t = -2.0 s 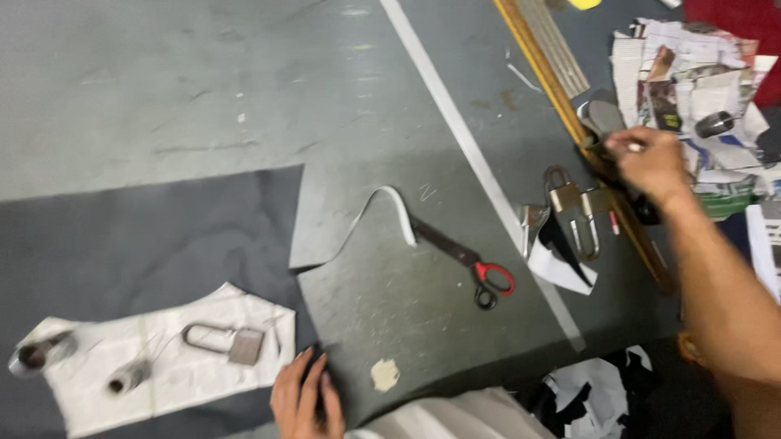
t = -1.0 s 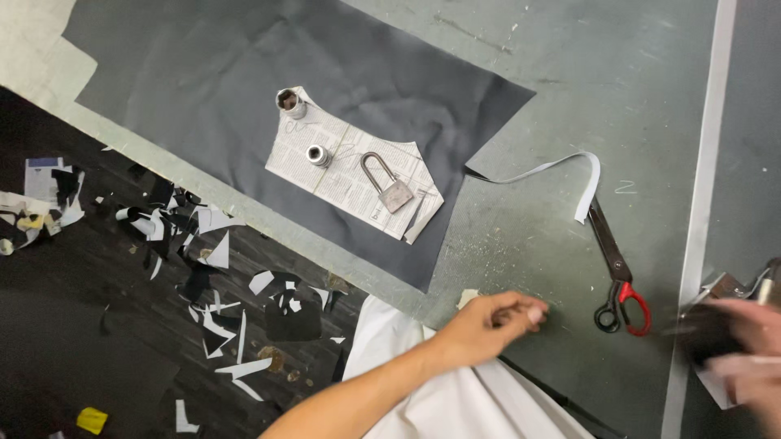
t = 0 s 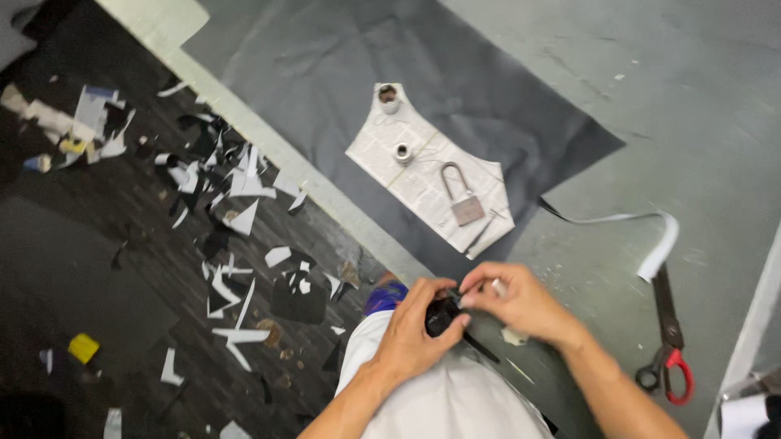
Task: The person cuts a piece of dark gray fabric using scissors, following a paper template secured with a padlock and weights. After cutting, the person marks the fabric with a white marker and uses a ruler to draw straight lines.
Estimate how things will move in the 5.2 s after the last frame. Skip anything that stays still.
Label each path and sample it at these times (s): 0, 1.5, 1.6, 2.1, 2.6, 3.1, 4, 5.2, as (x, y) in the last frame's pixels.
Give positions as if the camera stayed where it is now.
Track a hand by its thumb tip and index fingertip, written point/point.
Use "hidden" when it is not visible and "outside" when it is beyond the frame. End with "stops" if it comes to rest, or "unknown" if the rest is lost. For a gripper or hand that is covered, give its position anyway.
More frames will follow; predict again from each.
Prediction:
black tape measure: (442, 315) (327, 189) (328, 191) (323, 184) (338, 190) (342, 189) stops
white marking pencil: (499, 288) (430, 192) (429, 192) (511, 170) (518, 190) (493, 173) (390, 159) (388, 154)
newspaper template: (427, 177) (427, 177) (427, 177) (445, 159) (453, 155) (455, 159) (460, 163) (460, 163)
rusty long-shackle padlock: (463, 198) (463, 198) (463, 198) (483, 189) (493, 183) (489, 189) (496, 193) (496, 193)
left hand: (458, 317)/(449, 285) (336, 181)/(330, 183) (336, 181)/(329, 183) (333, 171)/(330, 170) (346, 177)/(345, 172) (351, 178)/(346, 177) stops
right hand: (466, 297)/(464, 289) (431, 201)/(424, 188) (428, 198)/(423, 185) (509, 181)/(503, 159) (516, 200)/(514, 188) (492, 178)/(482, 181) (397, 169)/(390, 155) (394, 157)/(391, 151)

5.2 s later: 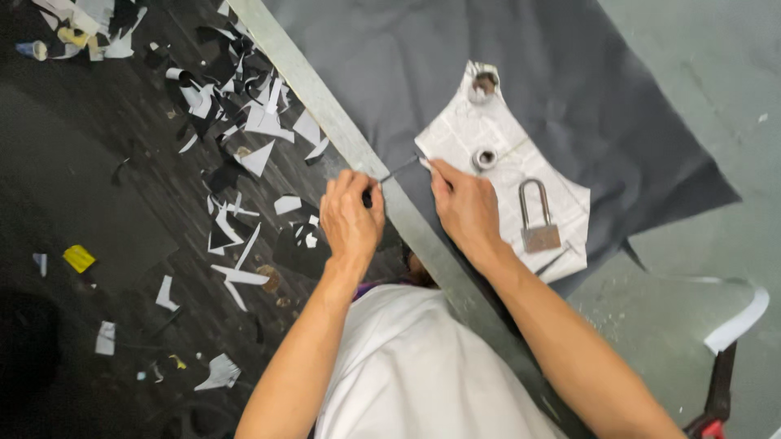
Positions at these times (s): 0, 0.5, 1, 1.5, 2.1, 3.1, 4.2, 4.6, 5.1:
black tape measure: (367, 198) (441, 311) (456, 323) (458, 327) (460, 327) (593, 393) (703, 366) stops
white marking pencil: (428, 166) (583, 290) (536, 317) (531, 312) (529, 306) (622, 370) (694, 305) stops
rusty long-shackle padlock: (537, 219) (537, 219) (537, 219) (537, 219) (537, 219) (537, 219) (529, 199) (528, 197) (538, 214)
left hand: (376, 189)/(372, 187) (452, 296)/(448, 296) (466, 315)/(462, 314) (470, 315)/(465, 316) (470, 316)/(466, 314) (648, 417)/(679, 375) (546, 263)/(569, 241) (544, 270)/(583, 248) (444, 113)/(453, 105)
right hand: (435, 172)/(432, 161) (578, 285)/(565, 268) (538, 326)/(531, 304) (531, 320)/(525, 297) (532, 313)/(528, 295) (605, 363)/(607, 331) (556, 280)/(594, 264) (549, 287)/(602, 278) (512, 245)/(535, 218)

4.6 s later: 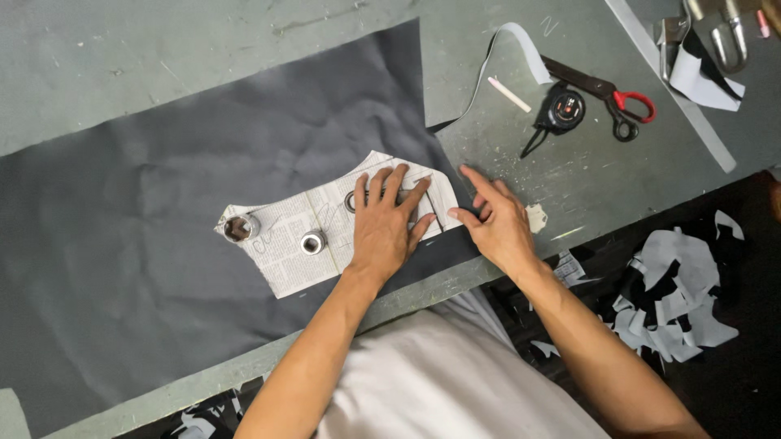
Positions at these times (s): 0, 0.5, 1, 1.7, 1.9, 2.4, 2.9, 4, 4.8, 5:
newspaper template: (339, 226) (326, 243) (303, 264) (303, 264) (303, 264) (318, 250) (329, 244) (335, 238) (343, 234) (345, 234)
rusty long-shackle padlock: (364, 204) (374, 217) (373, 236) (373, 236) (373, 236) (374, 227) (382, 225) stops
large metal socket: (242, 227) (242, 227) (242, 227) (244, 237) (295, 157) (328, 124) stops
small metal socket: (314, 243) (314, 243) (319, 256) (326, 178) stops
left hand: (433, 218)/(426, 178) (250, 267)/(246, 256) (282, 291)/(220, 241) (288, 302)/(217, 239) (285, 302)/(236, 240) (288, 304)/(246, 239) stops
right hand: (452, 215)/(461, 169) (397, 245)/(380, 218) (310, 283)/(291, 251) (246, 256)/(219, 239) (294, 174)/(280, 149) (402, 254)/(388, 205) (409, 244)/(396, 202) (424, 247)/(405, 198) stops

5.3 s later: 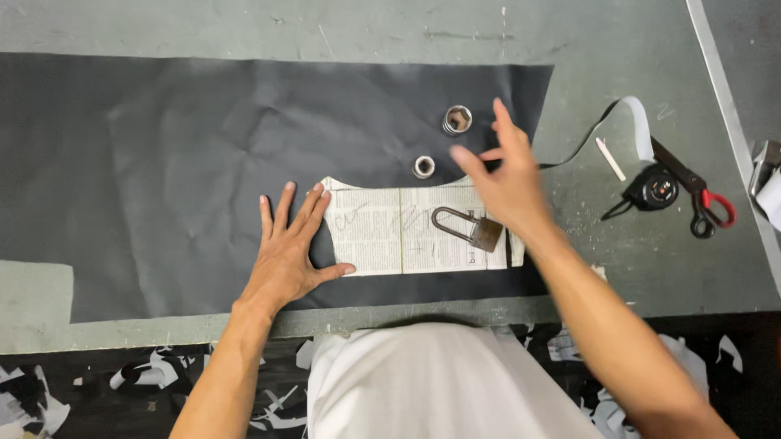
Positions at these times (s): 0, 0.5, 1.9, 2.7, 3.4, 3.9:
newspaper template: (417, 229) (417, 229) (423, 221) (425, 217) stops
rusty long-shackle padlock: (471, 229) (471, 229) (486, 223) (498, 216) (506, 222) (508, 220)
large metal socket: (458, 119) (423, 142) (366, 197) stops
small metal socket: (423, 167) (428, 179) (415, 229) stops
left hand: (352, 276)/(326, 193) (351, 286)/(324, 199) (503, 250)/(508, 199) (523, 241)/(521, 197) (513, 257)/(518, 189) (508, 259)/(526, 198)
right hand: (455, 162)/(499, 110) (420, 157)/(416, 128) (535, 246)/(530, 217) (519, 252)/(531, 205) (542, 235)/(523, 209) (535, 247)/(533, 211)

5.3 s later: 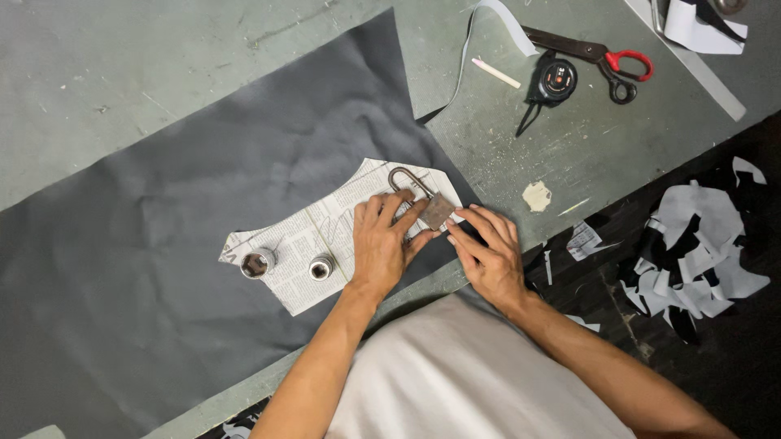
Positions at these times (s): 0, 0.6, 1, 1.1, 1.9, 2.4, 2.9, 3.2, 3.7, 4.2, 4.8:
white marking pencil: (495, 73) (495, 73) (495, 73) (495, 73) outside outside outside (610, 159) hidden hidden hidden
rusty long-shackle padlock: (423, 201) (419, 199) (415, 196) (412, 195) (404, 204) (404, 203) (412, 207) (411, 217) stops
long metal ruler: (665, 34) (665, 34) (665, 34) (665, 34) (665, 34) outside outside (570, 62) (473, 168) stops
left hand: (434, 235)/(426, 200) (452, 222)/(439, 191) (447, 219)/(448, 192) (447, 219)/(447, 192) (442, 230)/(446, 195) (444, 233)/(442, 187) (460, 210)/(435, 184) (374, 208)/(372, 182) (370, 189)/(360, 180) (368, 186)/(320, 144) (368, 186)/(320, 142)
right hand: (453, 242)/(449, 224) (460, 241)/(455, 225) (499, 179)/(492, 170) (507, 136)/(502, 122) outside outside (583, 10)/(584, 2) (570, 160)/(581, 143) (535, 203)/(535, 179) (532, 200)/(529, 177) (530, 202)/(527, 181)

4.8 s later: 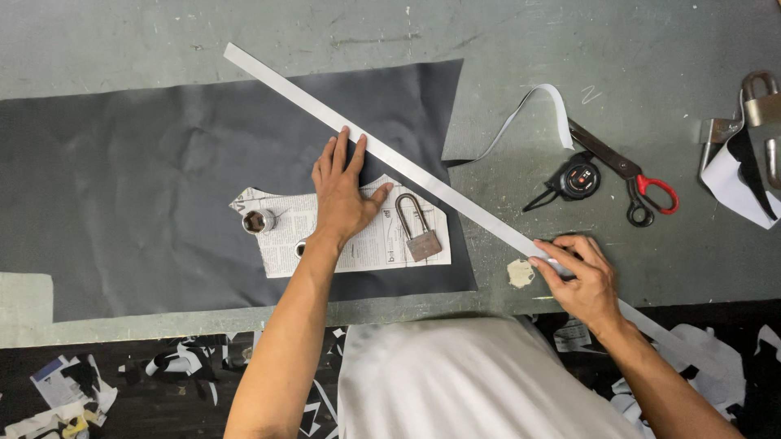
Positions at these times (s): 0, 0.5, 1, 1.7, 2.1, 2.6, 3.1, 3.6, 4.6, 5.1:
white marking pencil: hidden hidden hidden (572, 246) (442, 202) (399, 192) (502, 237) (531, 235) (237, 133) (238, 127)
long metal ruler: (466, 207) (465, 202) (465, 201) (462, 204) (443, 202) (416, 191) (410, 190) (383, 197) (133, 184) (143, 177)
left hand: (390, 190)/(363, 137) (389, 185)/(363, 135) (389, 184)/(364, 134) (388, 161)/(362, 136) (384, 155)/(359, 130) (393, 161)/(364, 126) (395, 165)/(368, 130) (375, 185)/(367, 139) (244, 241)/(216, 219) (203, 230)/(196, 221)
right hand: (533, 262)/(538, 242) (533, 259)/(538, 240) (534, 258)/(538, 239) (546, 256)/(552, 221) (456, 221)/(453, 200) (410, 205)/(409, 188) (517, 266)/(513, 242) (521, 256)/(525, 239) (275, 166)/(253, 153) (273, 160)/(252, 142)

